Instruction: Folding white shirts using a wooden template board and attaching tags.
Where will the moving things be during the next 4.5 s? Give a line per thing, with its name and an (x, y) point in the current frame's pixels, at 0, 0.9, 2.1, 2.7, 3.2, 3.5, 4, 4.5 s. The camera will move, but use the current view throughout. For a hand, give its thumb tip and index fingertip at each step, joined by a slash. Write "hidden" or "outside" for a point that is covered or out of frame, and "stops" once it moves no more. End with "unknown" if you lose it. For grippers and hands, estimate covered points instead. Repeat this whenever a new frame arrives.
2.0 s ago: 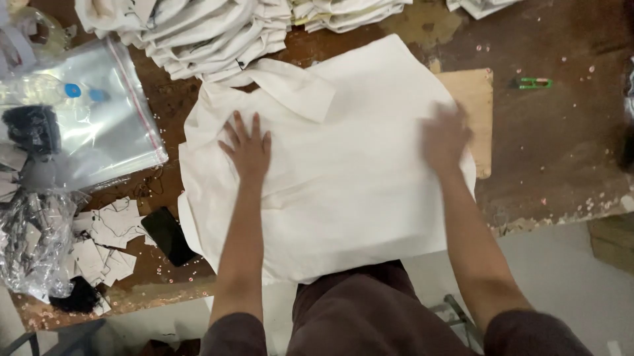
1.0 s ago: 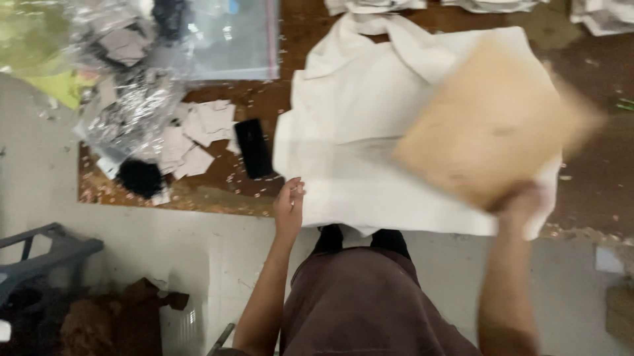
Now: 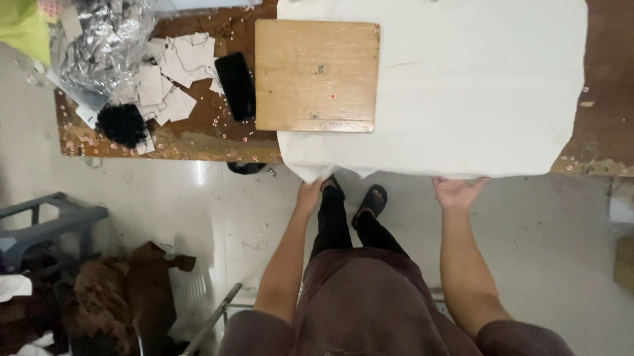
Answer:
white long-sleeved shirt: (431, 79) (435, 43) (431, 28) (434, 55) (424, 53) (422, 63) (428, 71) (421, 40)
left hand: (322, 176)/(313, 172) (273, 156)/(260, 149) outside (327, 100)/(335, 76) (342, 101)/(347, 93) (330, 82)/(334, 85) (332, 90)/(331, 88) (323, 104)/(337, 103)
right hand: (487, 180)/(460, 163) (482, 117)/(508, 113) outside (439, 90)/(438, 65) (428, 115)/(418, 98) outside (346, 20)/(368, 7) (337, 130)/(330, 125)

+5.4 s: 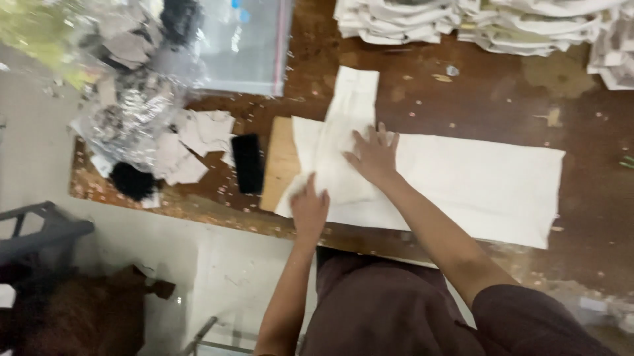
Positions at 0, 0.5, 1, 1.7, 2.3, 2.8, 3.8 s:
white long-sleeved shirt: (421, 180) (434, 189) (429, 195) (372, 204) (304, 178) (341, 192) (349, 179)
wooden template board: (281, 163) (281, 163) (281, 163) (281, 163) (281, 163) (414, 191) (482, 156)
left hand: (324, 193)/(312, 174) (507, 231)/(516, 204) (539, 250)/(545, 225) (486, 241)/(426, 223) (274, 212)/(268, 221) (339, 252)/(338, 260) (345, 220)/(335, 225)
right hand: (345, 153)/(354, 134) (579, 193)/(598, 174) (537, 179)/(535, 169) (434, 189)/(428, 187) (310, 106)/(311, 95) (364, 138)/(353, 120) (546, 184)/(556, 187)

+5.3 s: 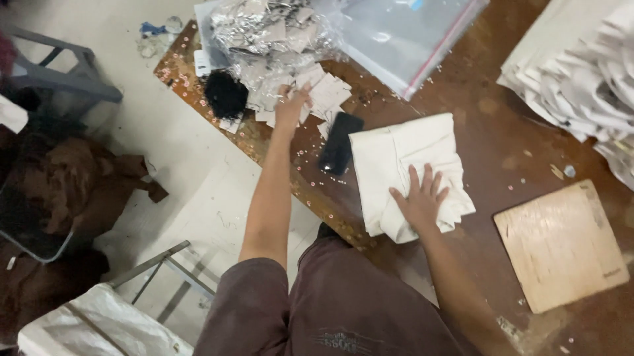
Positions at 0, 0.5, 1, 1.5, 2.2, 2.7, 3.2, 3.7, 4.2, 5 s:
white long-sleeved shirt: (408, 173) (408, 187) (419, 215) (424, 201) (413, 181) (421, 191) (424, 189) (423, 196) (422, 196) (418, 182)
paper hang tag with black string: hidden (298, 179) (388, 248) (466, 299) (448, 270) (451, 269) (455, 269) (437, 272) (419, 275) (421, 195)
left hand: (304, 86)/(300, 92) (283, 153)/(294, 149) (383, 228)/(391, 222) (435, 271)/(432, 262) (427, 241)/(429, 239) (417, 218)/(417, 216) (424, 237)/(422, 218) (430, 250)/(440, 234) (434, 248)/(432, 228) (388, 218)/(368, 208)
right hand: (390, 190)/(412, 167) (397, 197)/(415, 176) (382, 246)/(387, 215) (511, 274)/(508, 287) (422, 233)/(418, 233) (424, 265)/(422, 258) (427, 266)/(426, 259) (426, 244)/(424, 241) (425, 243)/(422, 238) (445, 190)/(451, 167)

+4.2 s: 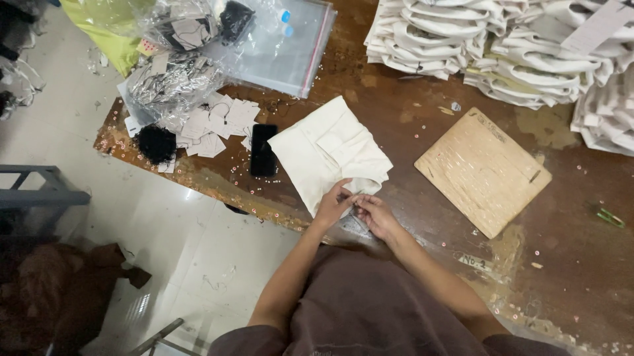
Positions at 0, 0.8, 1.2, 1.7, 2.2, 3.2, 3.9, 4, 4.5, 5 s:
white long-sleeved shirt: (331, 155) (321, 144) (342, 151) outside outside outside hidden hidden hidden hidden
paper hang tag with black string: (355, 224) (321, 150) (337, 165) outside outside outside hidden hidden hidden hidden
left hand: (356, 195)/(352, 181) (311, 185)/(298, 187) (345, 162)/(326, 156) outside outside outside outside outside outside outside
right hand: (358, 200)/(355, 197) (339, 139)/(332, 117) (364, 145)/(371, 143) outside outside unknown

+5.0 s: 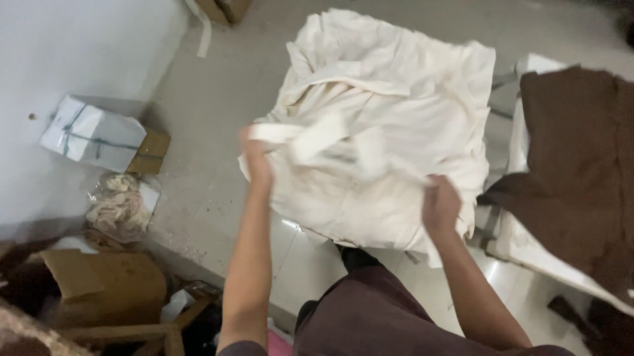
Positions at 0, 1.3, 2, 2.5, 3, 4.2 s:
white long-sleeved shirt: (367, 138) outside outside outside outside outside
left hand: (254, 137)/(244, 127) outside outside outside outside outside
right hand: (431, 185)/(428, 177) outside outside outside outside outside

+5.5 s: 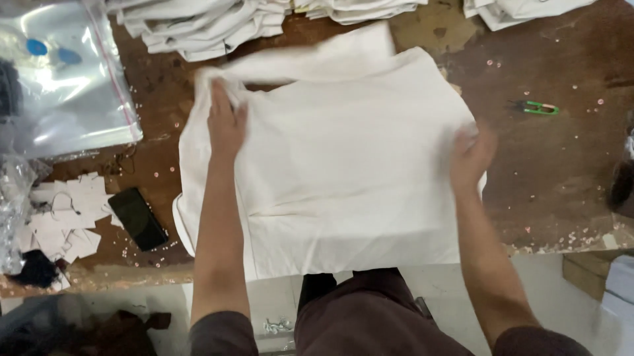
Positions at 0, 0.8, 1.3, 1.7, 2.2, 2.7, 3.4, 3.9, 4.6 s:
wooden template board: hidden hidden (395, 167) (310, 209) (221, 203) (224, 201) (202, 235) (154, 246) (154, 246)
white long-sleeved shirt: (337, 168) (335, 173) (316, 185) (288, 202) (295, 197) (308, 215) (340, 188) (321, 181) (311, 202)
left hand: (244, 103)/(217, 80) (307, 170)/(301, 150) (229, 178)/(219, 159) (157, 271)/(149, 252) (163, 260)/(151, 247) (241, 279)/(236, 266) (166, 276)/(143, 253) (208, 282)/(197, 279) (219, 269)/(222, 253)

